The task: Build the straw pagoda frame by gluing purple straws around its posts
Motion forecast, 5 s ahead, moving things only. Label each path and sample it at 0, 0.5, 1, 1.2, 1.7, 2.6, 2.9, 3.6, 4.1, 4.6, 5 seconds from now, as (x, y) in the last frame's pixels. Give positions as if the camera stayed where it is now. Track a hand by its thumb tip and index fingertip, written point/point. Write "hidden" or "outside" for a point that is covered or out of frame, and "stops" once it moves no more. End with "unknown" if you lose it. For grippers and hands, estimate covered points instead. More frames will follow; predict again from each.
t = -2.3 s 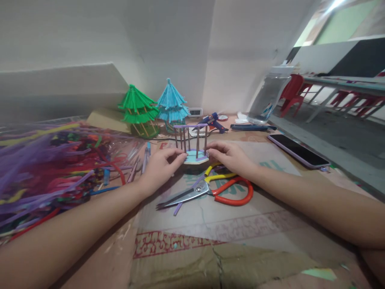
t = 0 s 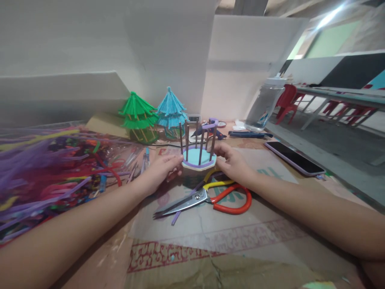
straw pagoda frame with light blue base: (199, 150) (200, 144) (196, 142) (198, 142) (200, 145) (199, 143) (198, 144) (204, 148) (196, 143) (203, 144) (198, 144)
left hand: (185, 156)/(179, 170) (192, 160)/(187, 176) (192, 158)/(192, 173) (180, 148)/(183, 164) (183, 154)/(183, 168) (187, 155)/(188, 170) (183, 156)/(184, 169) (191, 158)/(187, 173) (184, 155)/(185, 169) (184, 154)/(184, 170) (188, 156)/(185, 172)
right hand: (211, 158)/(208, 153) (208, 154)/(207, 141) (207, 156)/(207, 151) (212, 154)/(212, 152) (208, 155)/(211, 144) (214, 156)/(213, 152) (216, 158)/(214, 154) (205, 161)/(207, 149) (212, 157)/(208, 150) (210, 156)/(209, 152) (208, 154)/(208, 144)

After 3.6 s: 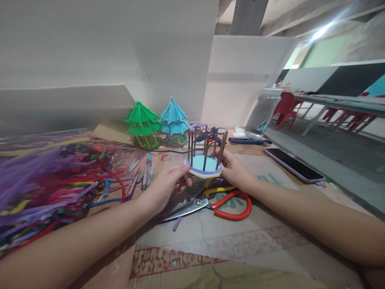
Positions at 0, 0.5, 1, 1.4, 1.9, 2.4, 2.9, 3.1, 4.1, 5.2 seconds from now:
straw pagoda frame with light blue base: (205, 155) (197, 149) (204, 151) (199, 151) (198, 151) (197, 152) (192, 163) (194, 163) (193, 165) (184, 166)
left hand: (193, 164)/(189, 179) (186, 161)/(186, 175) (186, 160)/(185, 175) (189, 162)/(187, 177) (189, 162)/(188, 177) (188, 163)/(188, 178) (180, 166)/(174, 176) (189, 162)/(187, 154) (198, 158)/(194, 157) (188, 158)/(187, 159)
right hand: (206, 167)/(208, 156) (212, 163)/(209, 156) (210, 162)/(210, 158) (209, 161)/(209, 151) (209, 163)/(209, 153) (213, 160)/(210, 149) (217, 151)/(211, 148) (210, 151)/(206, 152) (203, 156)/(206, 158) (188, 170)/(189, 174)

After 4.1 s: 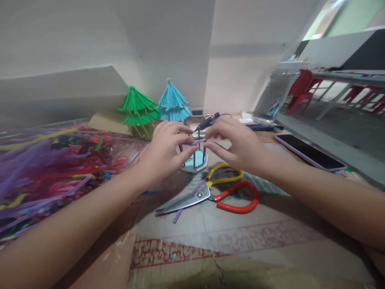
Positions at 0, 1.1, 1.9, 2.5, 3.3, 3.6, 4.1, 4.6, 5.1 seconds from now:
straw pagoda frame with light blue base: (194, 155) (183, 156) stops
left hand: (199, 147)/(195, 146) (189, 148)/(187, 149) (188, 142)/(185, 146) (183, 139)/(182, 141) (187, 144)/(183, 146) (187, 144)/(183, 146) (188, 144)/(185, 147) (188, 143)/(185, 140) (181, 142)/(180, 143)
right hand: (204, 145)/(208, 147) (189, 160)/(191, 164) (188, 160)/(192, 165) (190, 160)/(191, 165) (187, 159)/(191, 164) (186, 159)/(191, 165) (188, 158)/(192, 164) (201, 144)/(212, 150) (201, 147)/(200, 149)

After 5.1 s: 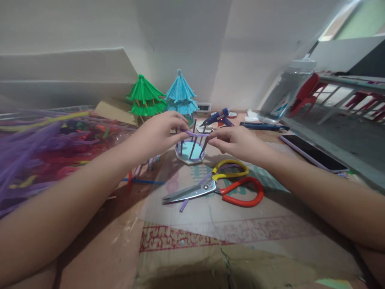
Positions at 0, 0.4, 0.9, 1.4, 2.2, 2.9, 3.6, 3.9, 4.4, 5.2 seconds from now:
straw pagoda frame with light blue base: (192, 147) (194, 147) (198, 149) (200, 150) (200, 147) (200, 143) stops
scissors with red and yellow handles: (214, 186) (214, 186) (214, 186) (214, 186) (214, 186) (214, 186) (234, 177) (244, 190) (234, 185) (239, 184)
long purple straw: (199, 185) (199, 185) (199, 185) (199, 185) (199, 185) (199, 185) (199, 185) (218, 174) (222, 157) (222, 176)
left hand: (190, 135)/(188, 136) (192, 130)/(195, 129) (181, 140)/(187, 112) (194, 160)/(197, 136) (189, 150)/(190, 121) (182, 161)/(176, 164) (193, 159)/(182, 165) (187, 185)/(183, 190) (185, 137)/(192, 139) (175, 162)/(177, 165)
right hand: (209, 142)/(207, 144) (209, 139)/(210, 145) (213, 146)/(216, 151) (210, 160)/(206, 148) (214, 151)/(208, 127) (215, 170)/(213, 169) (238, 181)/(239, 175) (242, 192)/(242, 188) (235, 185)/(237, 183) (236, 126)/(234, 121)

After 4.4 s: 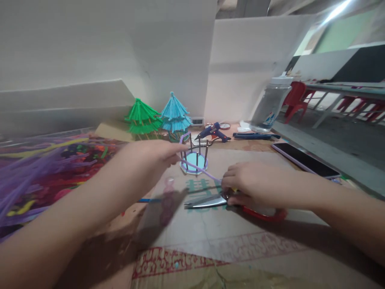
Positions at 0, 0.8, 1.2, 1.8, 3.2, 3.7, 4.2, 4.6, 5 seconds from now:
long purple straw: (208, 173) (213, 190) (210, 191) (210, 191) (222, 186) (239, 163) (236, 149) (207, 142) (200, 144)
dark blue hot glue gun: (212, 131) (212, 131) (211, 131) (237, 114) (243, 123) (211, 130) stops
left hand: (175, 155)/(184, 155) (170, 177)/(173, 181) (179, 160)/(179, 157) (187, 168)/(185, 173) (174, 174)/(181, 177) (179, 153)/(174, 158) (183, 147)/(179, 152) (199, 143)/(194, 146) (193, 153)/(189, 146)
right hand: (229, 198)/(231, 196) (228, 139)/(226, 133) (215, 137)/(215, 132) (228, 123)/(226, 123) (234, 130)/(232, 131) (207, 138)/(208, 133) (238, 122)/(243, 129) (209, 139)/(204, 137) (208, 142)/(202, 144)

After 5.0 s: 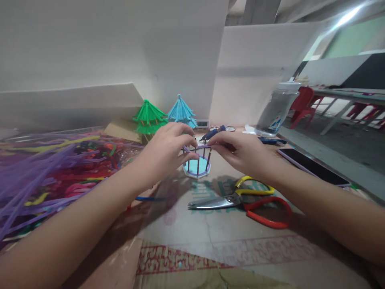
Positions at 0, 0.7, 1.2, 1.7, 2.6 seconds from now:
left hand: (199, 155)/(195, 148) (195, 155)/(196, 154) (196, 155)/(196, 154) (200, 153)/(198, 157) (197, 153)/(197, 153)
right hand: (214, 145)/(207, 146) (214, 152)/(206, 154) (212, 154)/(202, 154) (215, 153)/(206, 151) (216, 151)/(209, 154)

